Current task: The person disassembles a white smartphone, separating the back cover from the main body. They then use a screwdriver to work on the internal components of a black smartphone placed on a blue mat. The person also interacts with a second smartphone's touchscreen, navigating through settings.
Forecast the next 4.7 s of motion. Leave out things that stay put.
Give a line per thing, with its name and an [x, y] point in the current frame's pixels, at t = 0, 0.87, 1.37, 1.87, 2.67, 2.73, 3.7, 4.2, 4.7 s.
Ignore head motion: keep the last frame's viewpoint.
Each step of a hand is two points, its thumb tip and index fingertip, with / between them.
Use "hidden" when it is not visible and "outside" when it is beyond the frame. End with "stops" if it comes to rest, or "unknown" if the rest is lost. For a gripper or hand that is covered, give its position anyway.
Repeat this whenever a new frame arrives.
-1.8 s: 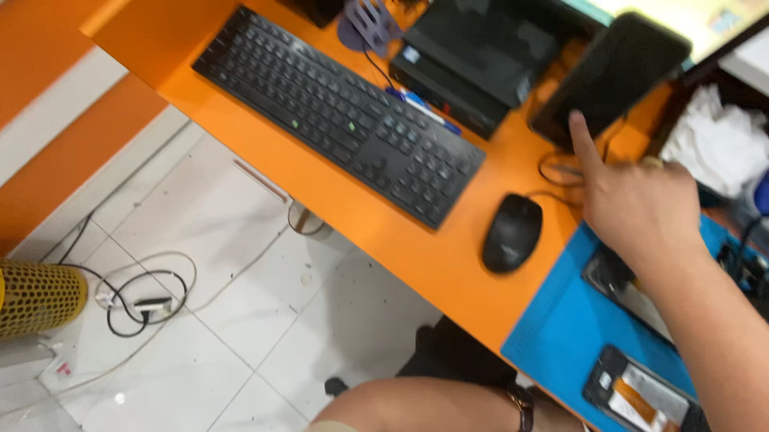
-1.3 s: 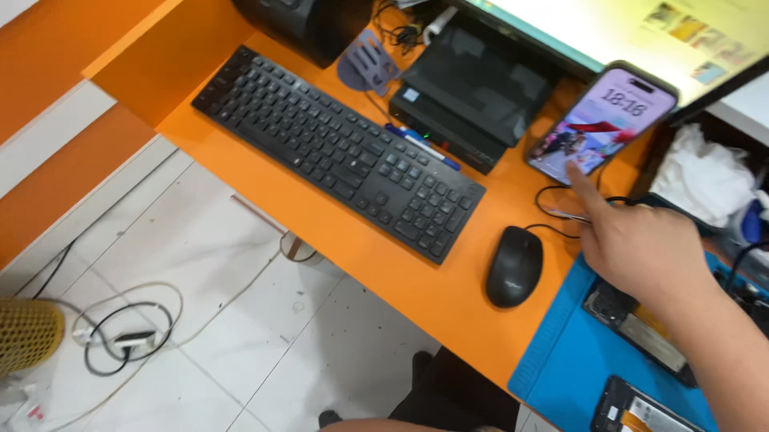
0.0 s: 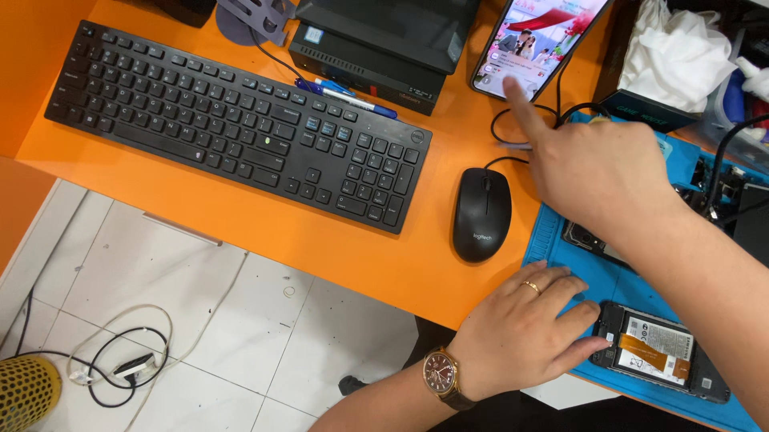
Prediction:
yellow precision screwdriver with tan grip: hidden hidden hidden outside outside outside outside outside [726, 308]
left hand: [606, 347]/[587, 318] [606, 349]/[593, 321] [613, 351]/[598, 319] [616, 348]/[597, 320] [589, 331]/[583, 312] [582, 330]/[576, 309] [583, 322]/[577, 311] [615, 341]/[595, 322] [619, 361]/[615, 307]

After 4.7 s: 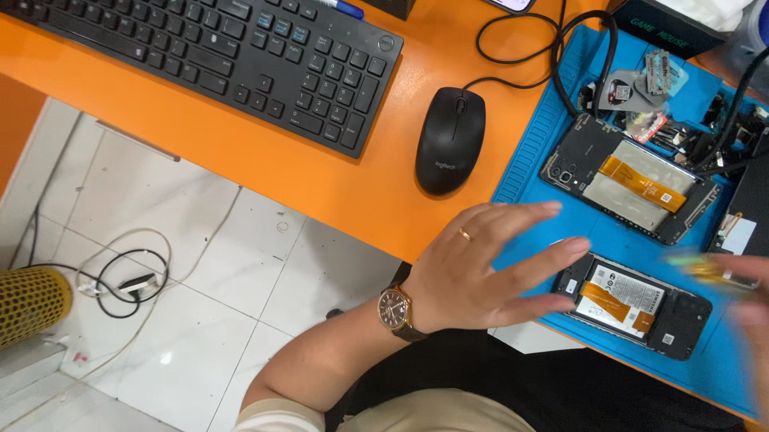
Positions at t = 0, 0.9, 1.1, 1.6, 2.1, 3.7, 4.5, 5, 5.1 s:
yellow precision screwdriver with tan grip: [714, 272] [573, 296] [571, 286] [566, 282] [558, 285] [457, 205] [509, 235] [526, 240] [527, 241]
left hand: [576, 313]/[577, 254] [542, 301]/[528, 282] [536, 292]/[529, 277] [541, 288]/[533, 274] [523, 285]/[519, 276] [437, 224]/[474, 256] [476, 244]/[493, 261] [496, 251]/[515, 259] [498, 252]/[515, 261]
right hand: [682, 307]/[668, 261] [546, 10]/outside [568, 18]/outside [552, 34]/outside [544, 55]/outside [656, 212]/[609, 179] [559, 87]/[507, 31] [566, 66]/outside [560, 66]/outside

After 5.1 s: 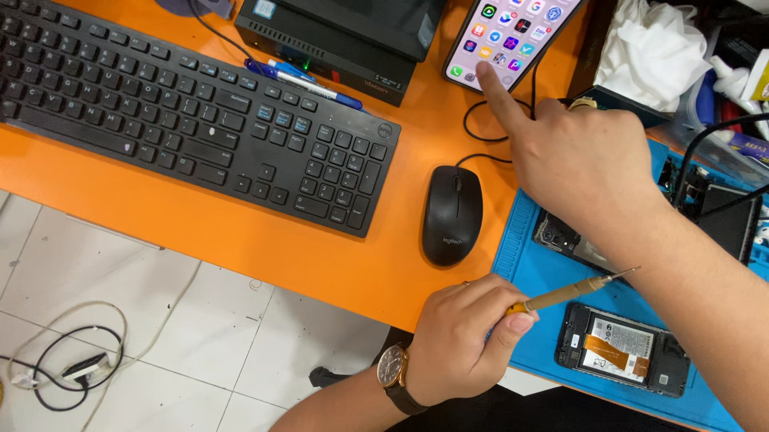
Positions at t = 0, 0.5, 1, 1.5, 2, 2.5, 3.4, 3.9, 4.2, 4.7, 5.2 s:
yellow precision screwdriver with tan grip: [541, 301] [540, 302] [542, 304] [541, 305] [543, 304] [544, 309] [554, 313] stops
left hand: [525, 322]/[532, 321] [527, 321]/[528, 320] [527, 322]/[529, 321] [527, 323]/[527, 322] [529, 323]/[528, 321] [530, 326]/[529, 325] [538, 332]/[530, 328] [540, 333]/[530, 328] [542, 335]/[533, 328] [542, 336]/[532, 330] [539, 337]/[524, 335]
right hand: [542, 135]/[486, 71] [554, 124]/[505, 53] [509, 132]/[483, 70] [526, 108]/[534, 40] [529, 125]/[528, 70] [518, 134]/[511, 75] [523, 130]/[512, 71] [537, 113]/[553, 19] [518, 124]/[527, 36] [513, 143]/[508, 69] [477, 125]/[466, 50]

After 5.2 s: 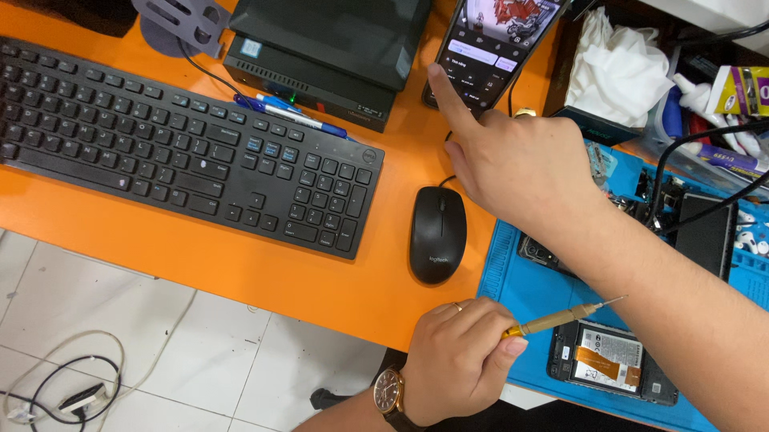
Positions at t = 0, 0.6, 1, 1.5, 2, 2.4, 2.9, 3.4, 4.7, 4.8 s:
right hand: [454, 143]/[438, 76] [504, 111]/[508, 31] [518, 120]/[533, 54] [510, 134]/[515, 70] [508, 109]/[506, 33] [480, 133]/[474, 68] [473, 116]/[460, 43] [502, 116]/[503, 57] [518, 129]/[517, 65] [521, 128]/[520, 66]

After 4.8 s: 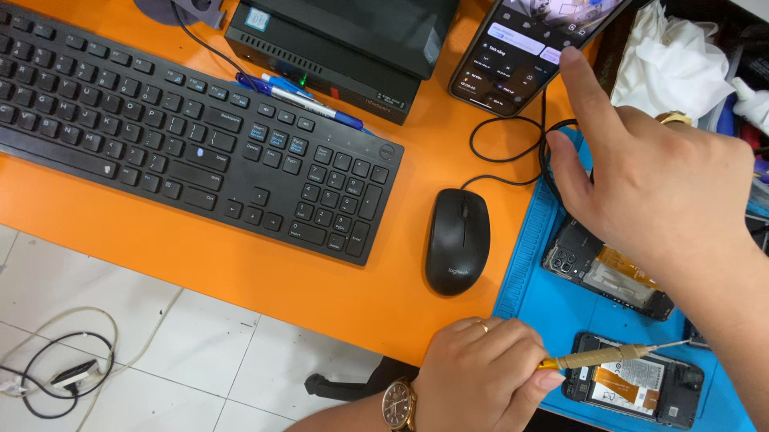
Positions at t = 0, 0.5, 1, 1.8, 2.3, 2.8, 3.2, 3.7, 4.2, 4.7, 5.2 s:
right hand: [564, 131]/[572, 59] [547, 144]/[551, 82] [547, 142]/[553, 72] [533, 107]/[536, 16] [536, 121]/[543, 57] [534, 129]/[540, 71] [521, 125]/[515, 68] [525, 123]/[521, 55] [521, 132]/[523, 68] [518, 133]/[521, 69] [716, 236]/[735, 176]

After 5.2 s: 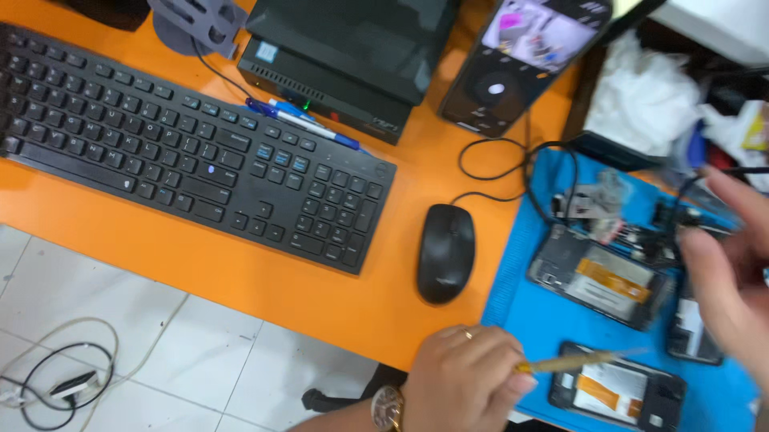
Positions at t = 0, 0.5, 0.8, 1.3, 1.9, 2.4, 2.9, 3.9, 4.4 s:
yellow precision screwdriver with tan grip: [550, 365] outside outside outside [727, 419] [735, 384] [742, 384] [757, 386] [719, 383]
left hand: [527, 385]/[516, 376] outside outside [615, 427]/[640, 397] [606, 421]/[627, 388] [603, 417]/[629, 387] [610, 421]/[640, 393] [717, 374]/[697, 361] [689, 337]/[670, 327]
right hand: [681, 246]/[696, 190] outside outside outside/[723, 418] [703, 410]/[694, 393] [699, 378]/[724, 349] [686, 392]/[702, 384] [768, 401]/outside [728, 396]/[736, 396]

